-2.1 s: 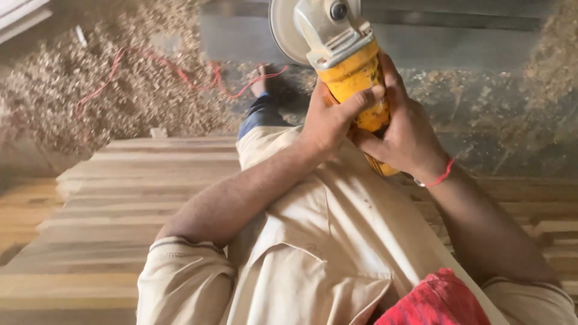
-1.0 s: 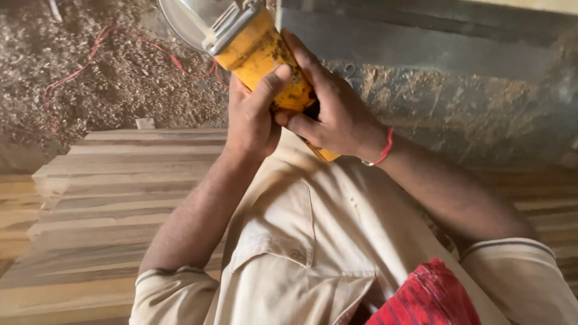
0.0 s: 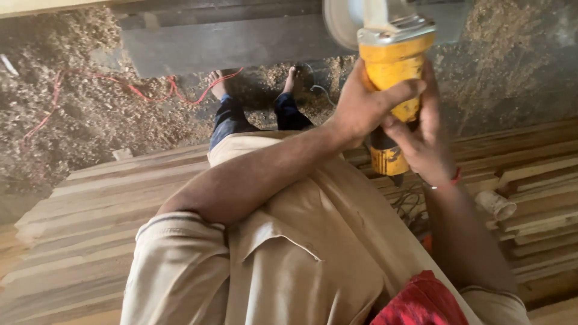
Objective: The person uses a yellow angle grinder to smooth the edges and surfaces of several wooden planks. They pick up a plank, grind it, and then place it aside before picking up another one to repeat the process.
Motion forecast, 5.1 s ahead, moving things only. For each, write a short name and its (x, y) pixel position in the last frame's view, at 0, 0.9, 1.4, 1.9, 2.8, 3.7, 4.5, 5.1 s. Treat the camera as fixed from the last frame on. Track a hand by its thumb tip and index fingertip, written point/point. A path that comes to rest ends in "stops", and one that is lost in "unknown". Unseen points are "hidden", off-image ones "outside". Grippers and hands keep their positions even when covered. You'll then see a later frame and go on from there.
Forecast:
yellow angle grinder: (394, 63) outside (42, 113) (279, 88) (539, 71) (560, 66) (119, 107) outside
left hand: (416, 87)/(397, 58) outside (72, 130)/(74, 97) (306, 110)/(298, 81) (568, 90)/(531, 63) outside/(563, 65) (141, 120)/(143, 93) (18, 163)/(25, 132)
right hand: (386, 120)/(424, 64) (31, 186)/outside (109, 167)/(64, 93) (287, 144)/(304, 78) (522, 119)/outside (548, 118)/outside (161, 158)/(130, 81) (77, 204)/outside

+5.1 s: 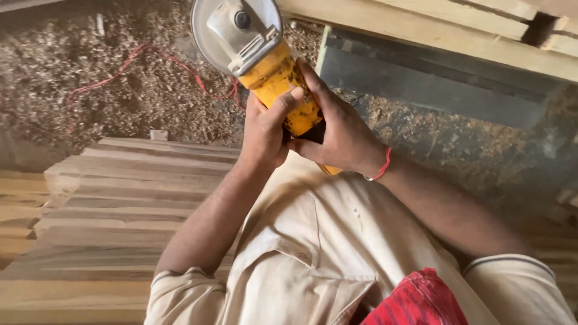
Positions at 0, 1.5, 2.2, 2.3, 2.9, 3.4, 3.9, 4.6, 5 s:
yellow angle grinder: (271, 77) (257, 68) (397, 92) (437, 104) (567, 135) outside outside (520, 150) outside
left hand: (295, 94)/(291, 71) (279, 87)/(278, 63) (415, 112)/(410, 95) (457, 124)/(449, 107) outside/(572, 139) outside outside (534, 171)/(527, 148) outside
right hand: (290, 145)/(304, 58) (279, 137)/(291, 55) (391, 155)/(434, 86) (423, 163)/(474, 99) (537, 184)/outside outside outside (499, 195)/(558, 151) outside

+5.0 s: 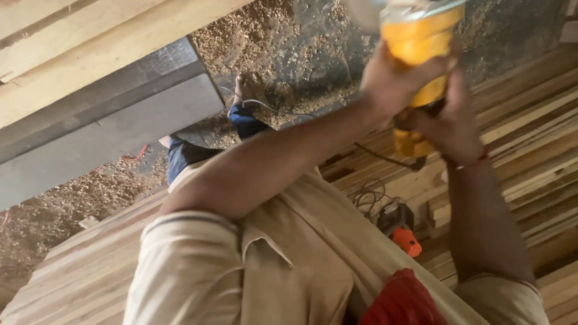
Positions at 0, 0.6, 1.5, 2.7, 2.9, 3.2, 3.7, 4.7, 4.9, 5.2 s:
yellow angle grinder: (417, 45) (324, 85) outside outside outside (100, 149) (241, 108) (457, 70) (455, 74) (397, 48)
left hand: (447, 66)/(426, 38) (355, 104)/(335, 72) outside outside (22, 196)/(16, 163) (132, 166)/(123, 133) (269, 129)/(260, 96) (502, 24)/(473, 28) (506, 14)/(478, 25) (428, 68)/(407, 42)
right hand: (397, 110)/(423, 45) (318, 143)/(334, 78) outside outside (40, 235)/(7, 163) (125, 210)/(116, 134) (255, 167)/(258, 99) (465, 56)/(471, 18) (464, 62)/(484, 7) (400, 104)/(409, 41)

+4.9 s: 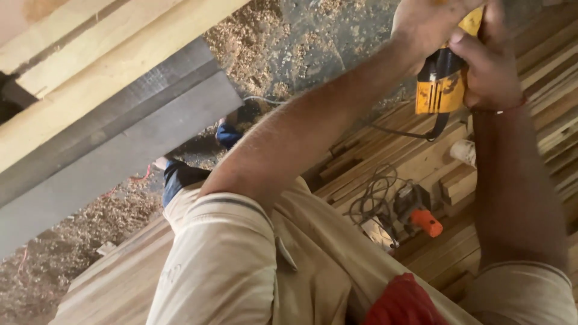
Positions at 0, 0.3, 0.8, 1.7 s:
yellow angle grinder: (447, 54) (390, 35) (125, 185) outside
left hand: outside/(465, 5) (421, 50)/(398, 28) (153, 196)/(135, 162) outside
right hand: (455, 41)/outside (397, 88)/(400, 26) (168, 224)/(129, 162) outside

